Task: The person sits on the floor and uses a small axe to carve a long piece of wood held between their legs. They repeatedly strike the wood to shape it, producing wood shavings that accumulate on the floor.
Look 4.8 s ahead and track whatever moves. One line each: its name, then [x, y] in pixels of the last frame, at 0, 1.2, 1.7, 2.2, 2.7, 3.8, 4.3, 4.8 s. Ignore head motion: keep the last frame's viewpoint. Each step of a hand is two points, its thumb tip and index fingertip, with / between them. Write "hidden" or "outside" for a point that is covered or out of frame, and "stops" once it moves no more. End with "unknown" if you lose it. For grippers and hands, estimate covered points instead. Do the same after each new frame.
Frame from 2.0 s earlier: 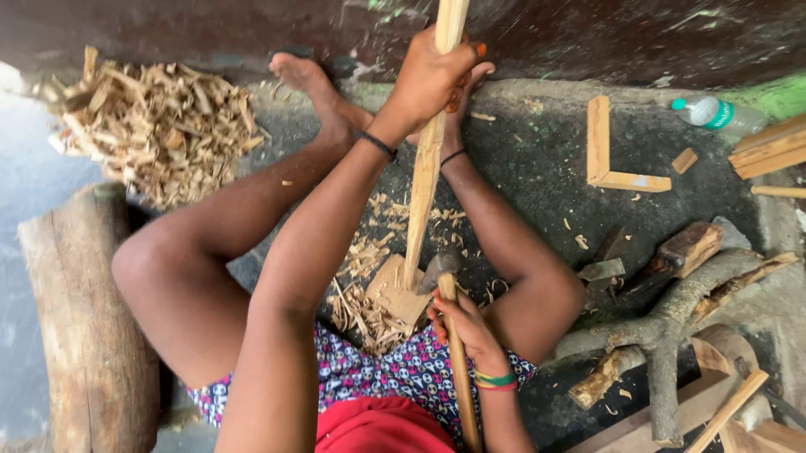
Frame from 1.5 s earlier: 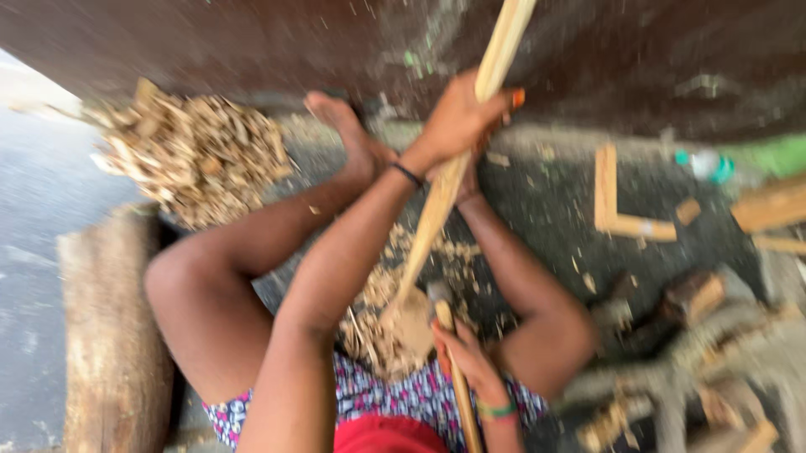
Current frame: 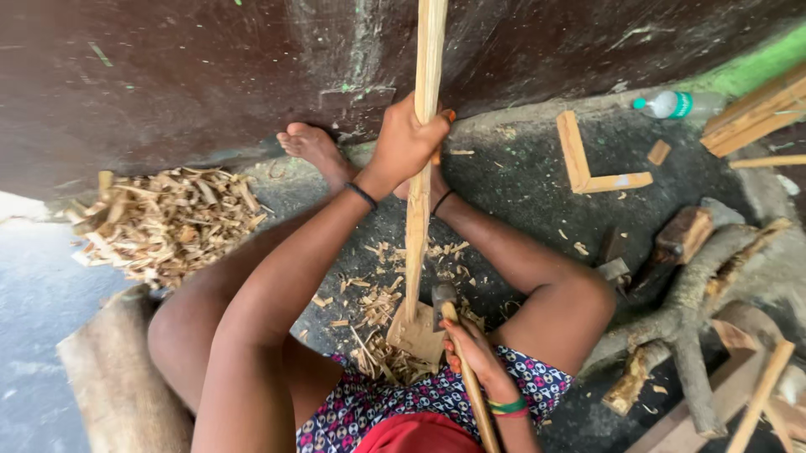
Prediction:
long tapered wooden stick: [422, 170] [427, 184] [423, 191] [426, 193] [426, 190] [423, 194] stops
small axe with wooden handle: [465, 362] [595, 274] [493, 281] [515, 291] [574, 274] [557, 279] [539, 266] [479, 306]
left hand: [446, 116]/[443, 116] [463, 108]/[453, 87] stops
right hand: [448, 322]/[440, 328] [640, 247]/[572, 228] [497, 239]/[472, 245] [538, 247]/[500, 249] [557, 230]/[517, 237] [522, 243]/[491, 249] [538, 225]/[504, 231] [477, 249]/[458, 256]

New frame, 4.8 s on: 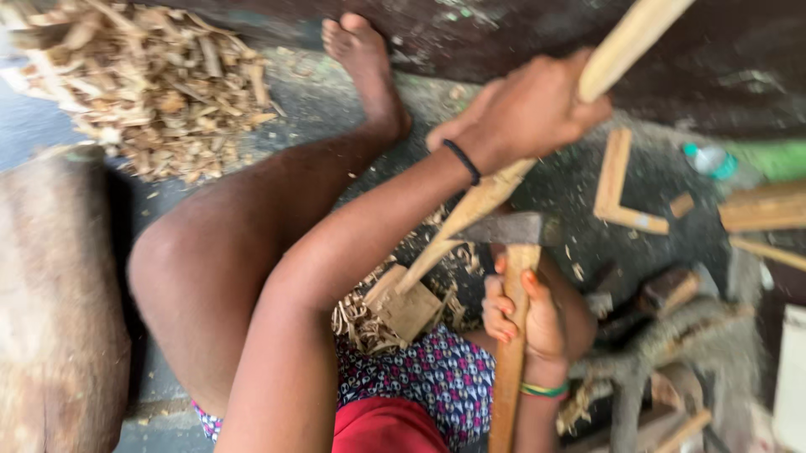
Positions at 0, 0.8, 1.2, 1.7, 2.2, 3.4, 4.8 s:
small axe with wooden handle: [514, 321] [519, 315] [644, 332] [495, 328] [743, 418] [493, 332] [705, 400]
left hand: [605, 93]/[595, 66] [602, 93]/[590, 70] [603, 99]/[590, 82] [615, 99]/[602, 78] [606, 95]/[592, 81] [602, 90]/[591, 72] [594, 91]/[579, 73]
right hand: [538, 260]/[507, 257] [533, 273]/[503, 272] [679, 286]/[631, 270] [505, 276]/[480, 279] [791, 346]/[732, 325] [495, 279]/[471, 281] [728, 323]/[671, 305]

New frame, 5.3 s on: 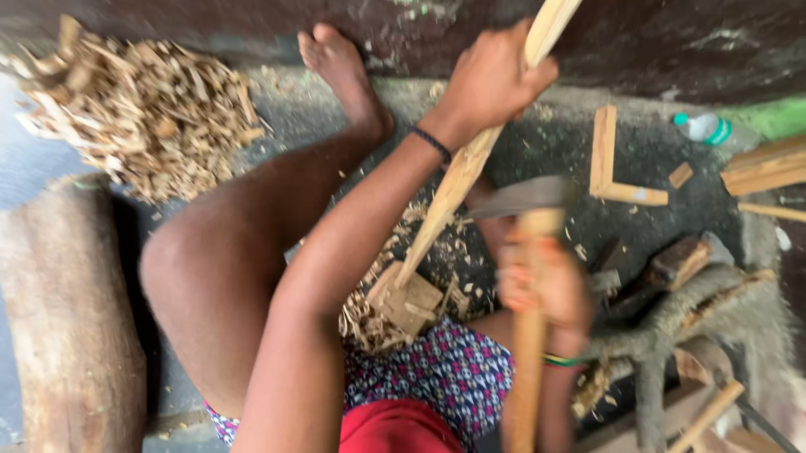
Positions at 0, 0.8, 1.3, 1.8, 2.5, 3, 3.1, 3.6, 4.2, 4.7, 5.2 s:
small axe with wooden handle: [533, 302] [516, 302] [544, 311] [612, 305] [536, 306] [484, 312] [478, 316] [679, 342] [563, 309] [480, 321] [687, 358]
left hand: [550, 60]/[537, 45] [547, 62]/[538, 46] [545, 64]/[530, 56] [549, 65]/[540, 52] [545, 64]/[535, 51] [548, 66]/[532, 65] [547, 67]/[530, 68] [547, 66]/[532, 72] [546, 67]/[532, 66] [546, 66]/[522, 90] [546, 65]/[527, 78]
right hand: [546, 243]/[514, 245] [532, 238]/[505, 240] [530, 253]/[504, 255] [649, 262]/[607, 246] [548, 245]/[521, 244] [493, 262]/[471, 265] [474, 255]/[454, 262] [718, 286]/[665, 260] [580, 253]/[545, 246] [482, 257]/[461, 263] [705, 298]/[659, 282]

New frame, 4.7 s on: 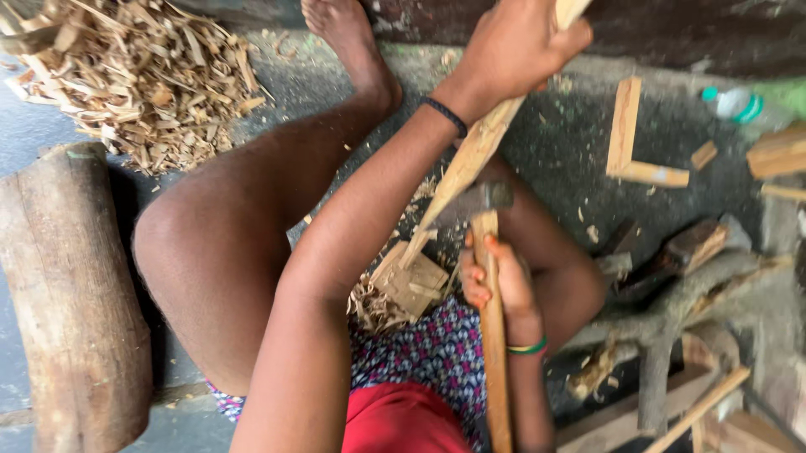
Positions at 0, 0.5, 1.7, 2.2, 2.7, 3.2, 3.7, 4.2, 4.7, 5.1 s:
long tapered wooden stick: [487, 130] [488, 132] [493, 130] [485, 130] [492, 125] [486, 128] [484, 152] [480, 158] [478, 158] [469, 143]
small axe with wooden handle: [491, 302] [719, 357] [469, 321] [651, 332] [537, 297] [484, 296] [673, 370] [481, 325] [524, 335] [497, 330]
left hand: [587, 23]/[555, 51] [587, 21]/[562, 37] [598, 18]/[571, 29] [585, 18]/[561, 36] [589, 17]/[576, 0] [586, 21]/[567, 19] [589, 47]/[570, 39] [583, 47]/[570, 30] [594, 48]/[578, 11] [571, 29]/[553, 40]
right hand: [497, 236]/[474, 241] [747, 294]/[695, 274] [464, 256]/[448, 261] [668, 292]/[616, 265] [554, 239]/[530, 232] [501, 247]/[480, 249] [657, 304]/[617, 305] [479, 265]/[461, 265] [542, 290]/[518, 277] [497, 272]/[479, 276]

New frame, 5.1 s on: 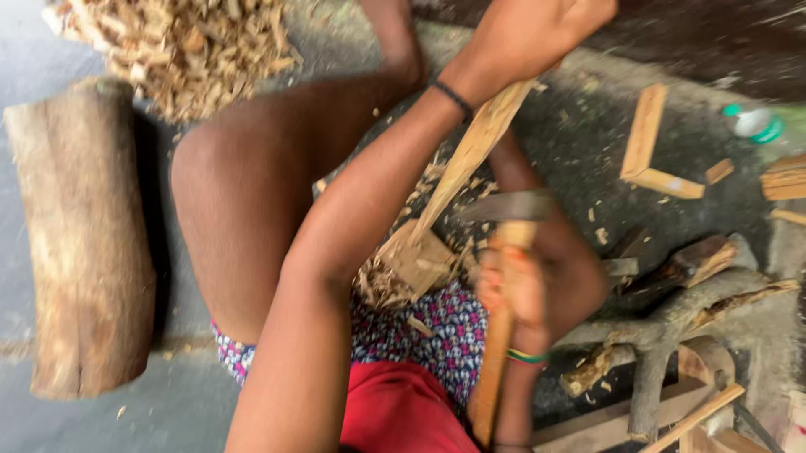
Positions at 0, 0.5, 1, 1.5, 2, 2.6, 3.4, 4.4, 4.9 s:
long tapered wooden stick: [496, 116] [497, 112] [509, 125] [515, 135] [510, 136] [503, 128] [500, 147] [499, 141] [493, 136]
small axe with wooden handle: [504, 308] [467, 298] [613, 346] [532, 311] [478, 306] [466, 303] [480, 313] [474, 314] [481, 316]
left hand: [607, 6]/[587, 19] [608, 8]/outside [620, 30]/outside [621, 49]/[618, 20] [623, 38]/[621, 7] [616, 26]/outside [615, 45]/[605, 11] [612, 34]/[608, 1] [598, 30]/[591, 1]
right hand: [509, 252]/[490, 255] [459, 246]/[450, 263] [614, 304]/[578, 282] [546, 284]/[522, 268] [480, 250]/[464, 250] [465, 247]/[451, 247] [484, 255]/[468, 253] [485, 255]/[466, 260] [489, 269]/[469, 266]

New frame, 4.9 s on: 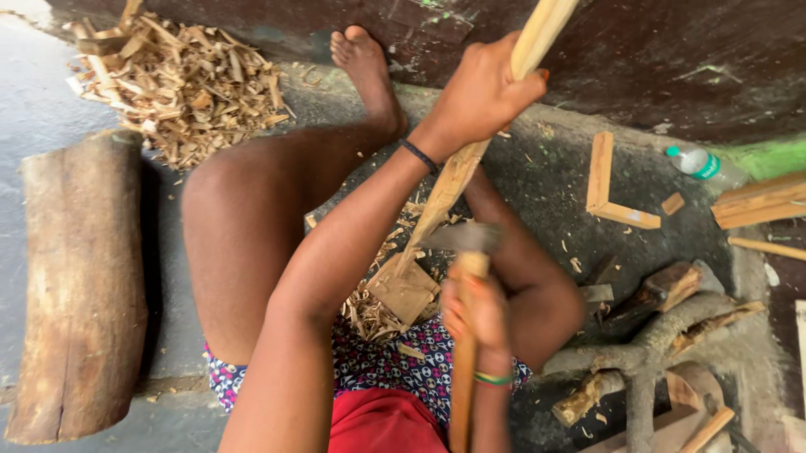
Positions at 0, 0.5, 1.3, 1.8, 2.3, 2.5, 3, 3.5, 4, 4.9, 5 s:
long tapered wooden stick: [466, 160] [463, 147] [458, 155] [466, 160] [441, 145] [434, 127] [433, 123] [433, 130] [423, 148] stops
small axe with wooden handle: [467, 327] [488, 330] [441, 331] [441, 330] [447, 334] [433, 330] [436, 327] [440, 342] [440, 346] [437, 318] [447, 319]
left hand: [539, 74]/[532, 54] [532, 63]/[525, 47] [519, 45]/[508, 31] [539, 66]/[533, 31] [477, 55]/[473, 45] [464, 41]/[460, 42] [475, 41]/[458, 45] [468, 38]/[462, 44] [459, 58]/[448, 77] [454, 79]/[453, 86] [457, 76]/[455, 86]
right hand: [472, 281]/[454, 281] [491, 282]/[470, 277] [437, 280]/[427, 283] [437, 281]/[429, 288] [435, 292]/[426, 295] [422, 301]/[418, 300] [423, 295]/[417, 294] [429, 308]/[420, 300] [423, 306]/[417, 303] [428, 276]/[418, 278] [444, 271]/[431, 272]

